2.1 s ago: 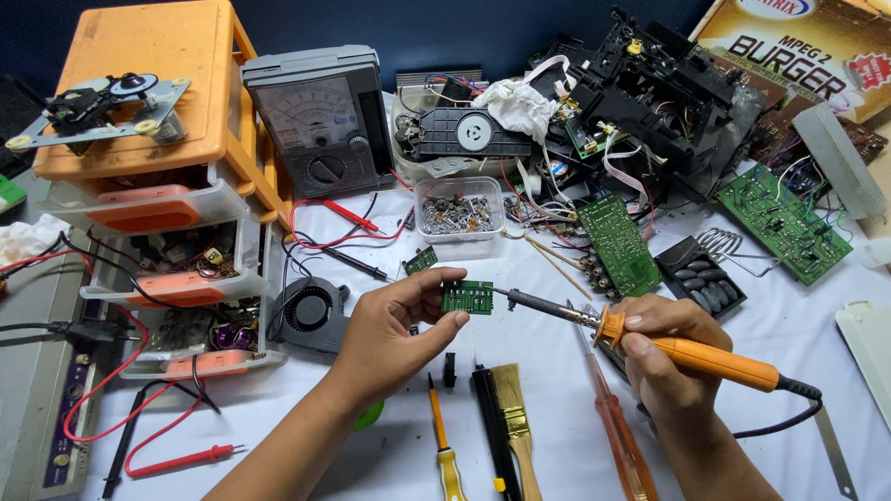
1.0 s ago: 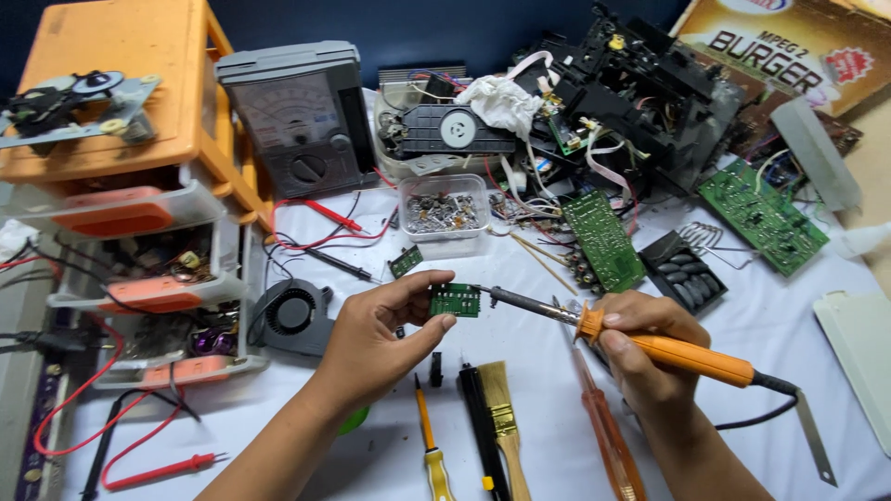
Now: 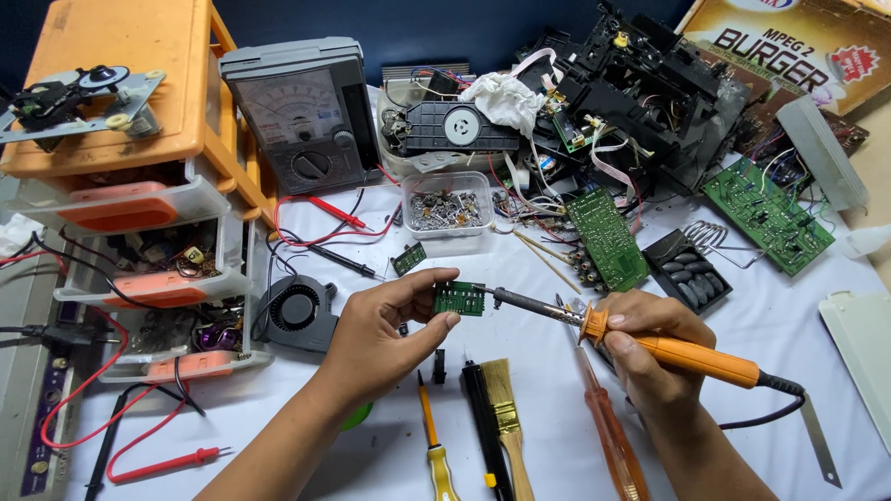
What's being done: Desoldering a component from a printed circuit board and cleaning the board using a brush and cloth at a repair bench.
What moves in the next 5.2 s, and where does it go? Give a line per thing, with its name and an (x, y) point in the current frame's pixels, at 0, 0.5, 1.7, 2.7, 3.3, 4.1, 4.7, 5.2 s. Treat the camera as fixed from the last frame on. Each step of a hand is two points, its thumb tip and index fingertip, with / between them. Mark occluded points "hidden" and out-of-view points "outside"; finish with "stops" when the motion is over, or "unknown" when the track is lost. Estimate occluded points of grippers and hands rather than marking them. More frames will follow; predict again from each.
small green circuit board: (459, 298) (460, 298) (452, 290) (442, 296) (442, 288) (439, 292) (441, 292) (441, 284)
orange-handled soldering iron: (621, 333) (621, 332) (631, 328) (635, 319) (627, 319) stops
left hand: (453, 317)/(458, 276) (454, 318)/(458, 276) (445, 309)/(437, 269) (426, 295)/(441, 286) (424, 286)/(444, 261) (438, 310)/(453, 279) (446, 313)/(451, 281) (441, 303)/(443, 271)
right hand: (616, 338)/(620, 328) (618, 336)/(622, 326) (634, 333)/(636, 320) (641, 324)/(641, 315) (630, 325)/(634, 315) (623, 323)/(624, 314) stops

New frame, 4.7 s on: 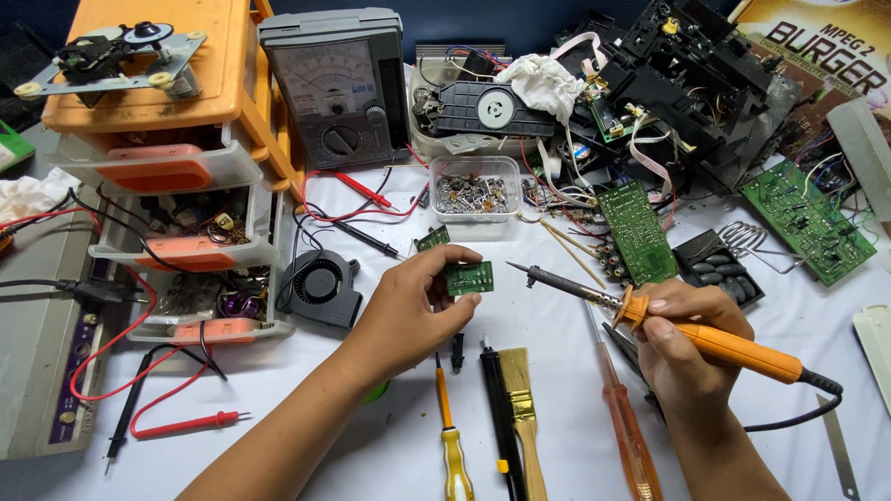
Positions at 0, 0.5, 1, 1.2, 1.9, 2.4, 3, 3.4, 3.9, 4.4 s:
orange-handled soldering iron: (654, 317) (656, 318) (644, 321) (640, 321) (634, 322) (633, 323) (632, 324) (636, 323) (653, 320) (646, 321)
right hand: (659, 323)/(660, 314) (657, 325)/(661, 315) (643, 326)/(646, 316) (636, 327)/(640, 317) (633, 325)/(634, 322) (630, 330)/(634, 320) (628, 331)/(632, 321) (637, 325)/(639, 322) (649, 321)/(654, 317) (642, 321)/(647, 317)

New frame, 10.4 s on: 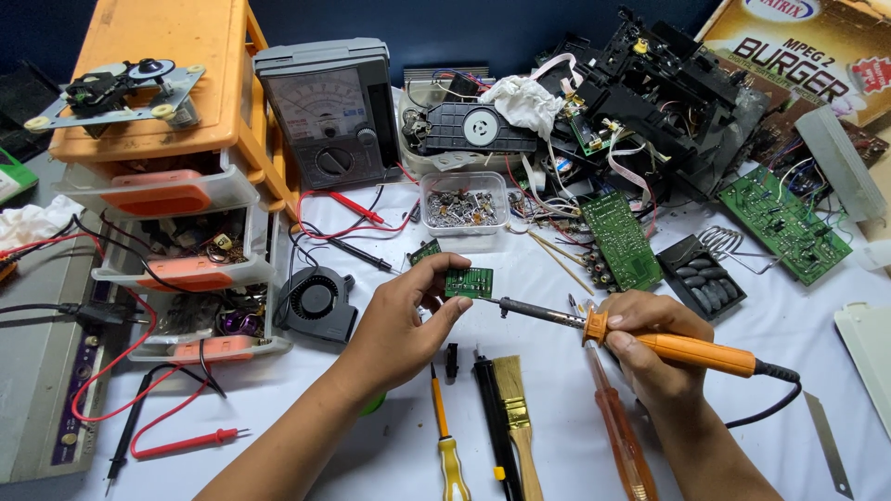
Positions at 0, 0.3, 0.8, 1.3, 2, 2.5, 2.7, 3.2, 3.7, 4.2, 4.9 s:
orange-handled soldering iron: (620, 331) (620, 330) (654, 323) (704, 309) outside outside outside (827, 274) (825, 284) stops
left hand: (461, 301)/(464, 262) (462, 301)/(465, 262) (464, 296)/(469, 265) (473, 315)/(482, 286) (468, 305)/(480, 274) (359, 341)/(367, 308) (319, 375)/(331, 342) (224, 413)/(241, 386) (258, 411)/(250, 402) (414, 203)/(425, 215) (483, 181)/(462, 194)
right hand: (617, 333)/(621, 333) (619, 333)/(622, 332) (656, 328)/(658, 316) (691, 299)/(694, 295) outside outside outside (835, 242)/(835, 256) (782, 360)/(796, 333) (715, 397)/(740, 375) (705, 390)/(726, 363)

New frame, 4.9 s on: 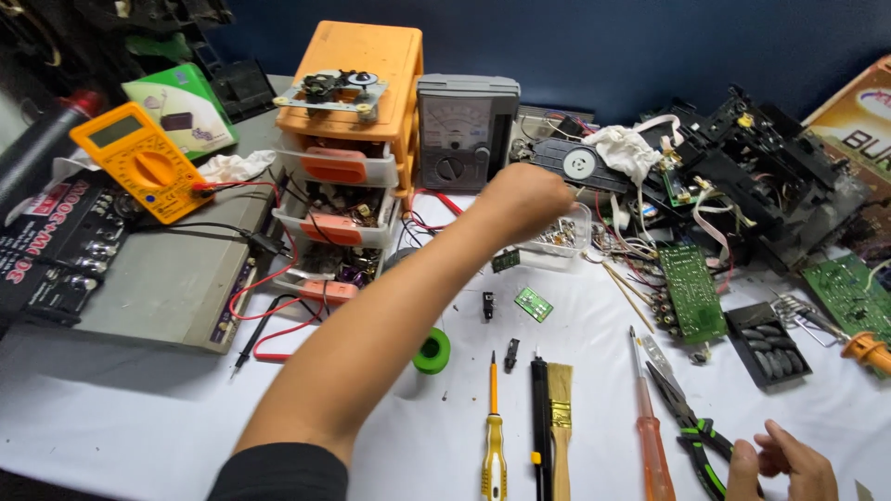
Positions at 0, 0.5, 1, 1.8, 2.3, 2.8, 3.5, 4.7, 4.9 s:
wooden-handled paintbrush: (561, 430) (561, 430) (553, 419) (561, 416) (600, 329) (594, 318) (584, 276) (560, 272) (555, 274)
left hand: (569, 207)/(547, 214) (457, 255)/(497, 226) (478, 291)/(495, 277) (512, 296)/(510, 286) (512, 305)/(515, 278) (512, 304)/(518, 279) (509, 301)/(519, 290) (499, 294)/(513, 303) (498, 293)/(512, 303)
right hand: (743, 441)/(770, 421) (725, 434)/(747, 422) (553, 443)/(547, 445) (572, 420)/(559, 410) (580, 342)/(588, 327) (581, 337)/(591, 326) (556, 298)/(564, 272) (537, 295)/(544, 270) (546, 291)/(551, 272)

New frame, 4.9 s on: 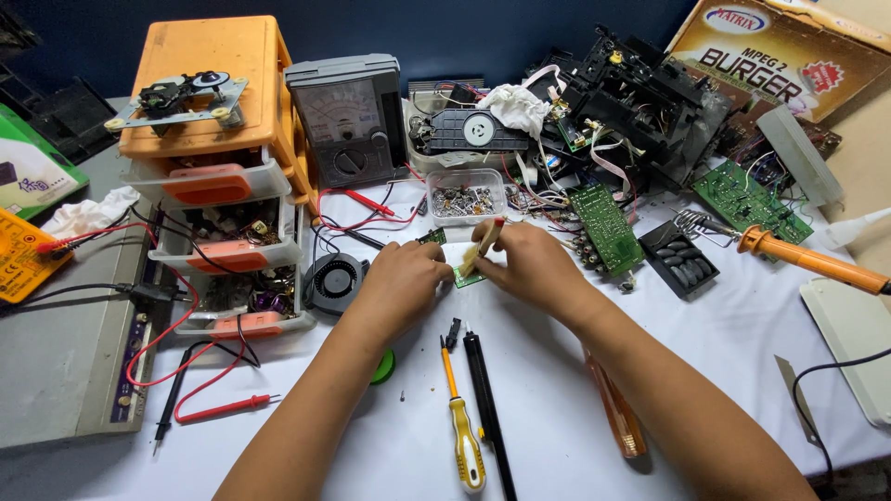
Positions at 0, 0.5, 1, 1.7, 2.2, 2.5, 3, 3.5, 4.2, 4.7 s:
wooden-handled paintbrush: (483, 245) (485, 241) (482, 244) (491, 242) (498, 246) (512, 238) (506, 251) (511, 244) (516, 244) (520, 252)
right hand: (478, 263)/(477, 243) (469, 267)/(467, 242) (462, 277)/(462, 255) (471, 270)/(468, 248) (478, 280)/(476, 255) (491, 259)/(492, 242) (483, 278)/(482, 252) (493, 259)/(496, 239) (496, 260)/(497, 242) (488, 271)/(489, 255)

